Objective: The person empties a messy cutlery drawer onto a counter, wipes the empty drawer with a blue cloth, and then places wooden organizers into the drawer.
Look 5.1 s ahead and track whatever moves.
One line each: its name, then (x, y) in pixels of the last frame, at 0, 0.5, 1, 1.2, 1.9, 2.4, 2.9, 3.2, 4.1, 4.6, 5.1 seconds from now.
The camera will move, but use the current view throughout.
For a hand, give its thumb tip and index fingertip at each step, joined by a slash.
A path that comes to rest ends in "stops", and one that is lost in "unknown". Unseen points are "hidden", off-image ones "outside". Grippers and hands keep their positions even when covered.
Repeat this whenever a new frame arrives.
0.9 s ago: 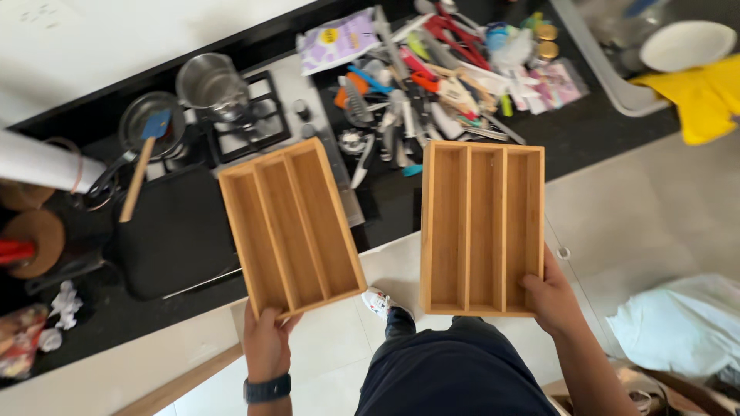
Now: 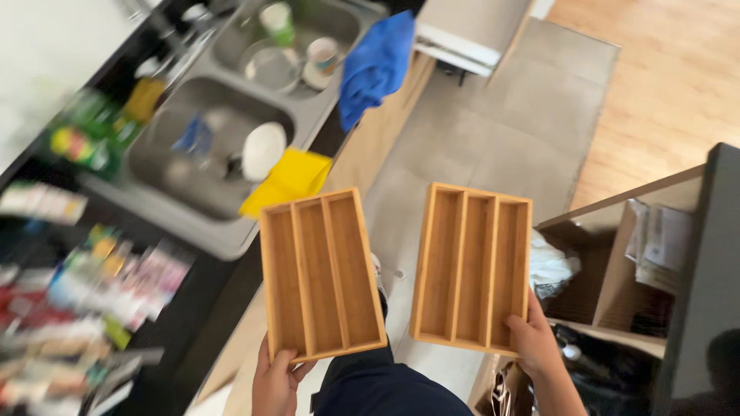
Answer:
wooden three-slot organizer tray: (321, 275) (420, 94) (457, 31) (461, 8) (513, 26) (540, 23) (500, 34) (485, 34) (460, 46) (455, 54) (453, 54)
wooden three-slot organizer tray: (473, 268) (559, 163) (588, 39) (578, 9) (578, 7) outside outside outside outside (487, 6) (469, 20)
white drawer with wooden front: (472, 29) (472, 29) (472, 29) (472, 29) (472, 11) (498, 6) stops
left hand: (293, 350)/(283, 323) (392, 115)/(383, 101) (457, 36)/(438, 34) (469, 16)/(448, 19) (562, 43)/(532, 54) (593, 35)/(562, 53) (537, 52)/(513, 62) (515, 52)/(493, 61) (491, 56)/(490, 76) (496, 66)/(494, 79) (538, 48)/(532, 59)
right hand: (511, 321)/(515, 279) (602, 190)/(621, 165) (636, 16)/(608, 15) outside outside/(555, 1) outside outside outside outside outside (499, 6)/(492, 4)

